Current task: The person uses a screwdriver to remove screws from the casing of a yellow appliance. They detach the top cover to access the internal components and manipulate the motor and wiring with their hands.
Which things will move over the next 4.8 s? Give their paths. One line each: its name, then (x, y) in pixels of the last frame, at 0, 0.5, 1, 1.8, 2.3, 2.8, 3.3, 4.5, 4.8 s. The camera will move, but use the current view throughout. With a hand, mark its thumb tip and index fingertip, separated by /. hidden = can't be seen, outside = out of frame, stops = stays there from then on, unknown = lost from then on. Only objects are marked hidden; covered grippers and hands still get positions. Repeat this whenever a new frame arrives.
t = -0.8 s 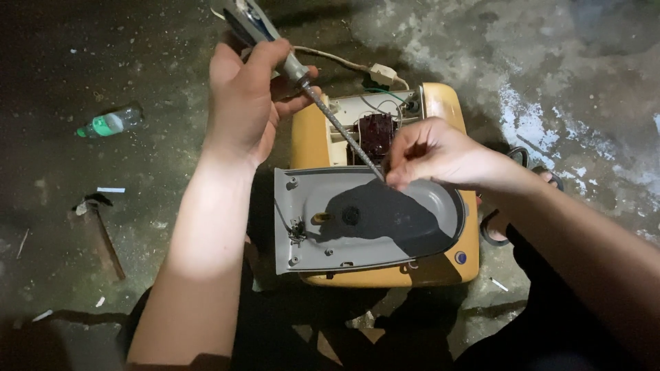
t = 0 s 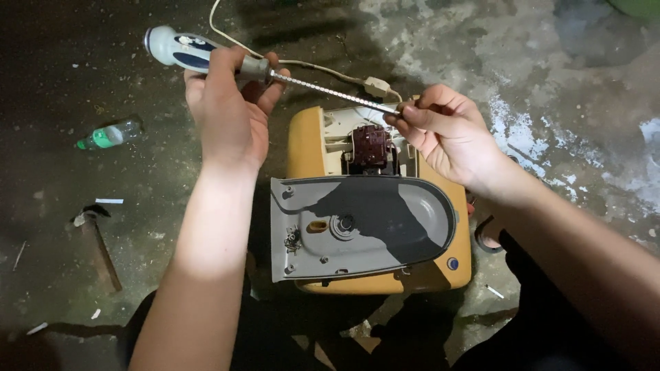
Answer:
gray and blue screwdriver: (256, 68) (260, 69) (259, 69) (265, 59) (280, 82) (275, 78) (275, 79) (301, 91) (305, 101)
small metal screw: (403, 114) (413, 109) (406, 111) (414, 111) (429, 80) (429, 82) (429, 82) (401, 98) (408, 104)
left hand: (234, 54)/(226, 48) (232, 51)/(232, 52) (236, 55)/(230, 51) (248, 44)/(232, 35) (253, 67)/(255, 73) (245, 60)/(245, 64) (243, 61)/(246, 67) (299, 78)/(290, 67) (321, 94)/(310, 81)
right hand: (416, 115)/(425, 110) (424, 111)/(436, 106) (418, 113)/(434, 112) (425, 107)/(437, 106) (438, 80)/(448, 83) (438, 73)/(448, 76) (446, 72)/(453, 76) (412, 93)/(423, 89) (416, 96)/(427, 93)

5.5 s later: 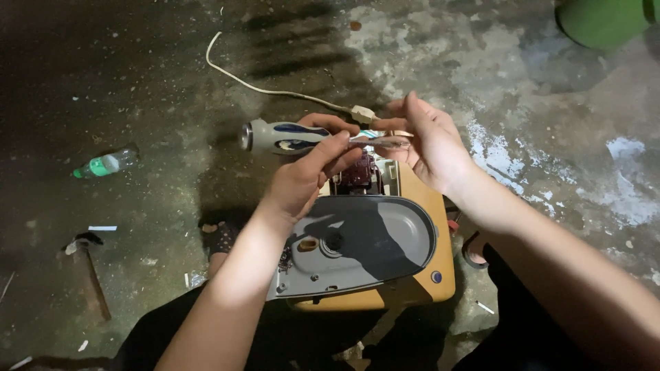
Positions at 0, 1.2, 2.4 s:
gray and blue screwdriver: (307, 140) (292, 135) (329, 144)
left hand: (344, 131)/(345, 126) (326, 125)/(327, 125) (361, 155)/(359, 155)
right hand: (414, 100)/(394, 109) (370, 177)/(361, 173) (375, 166)/(365, 164)

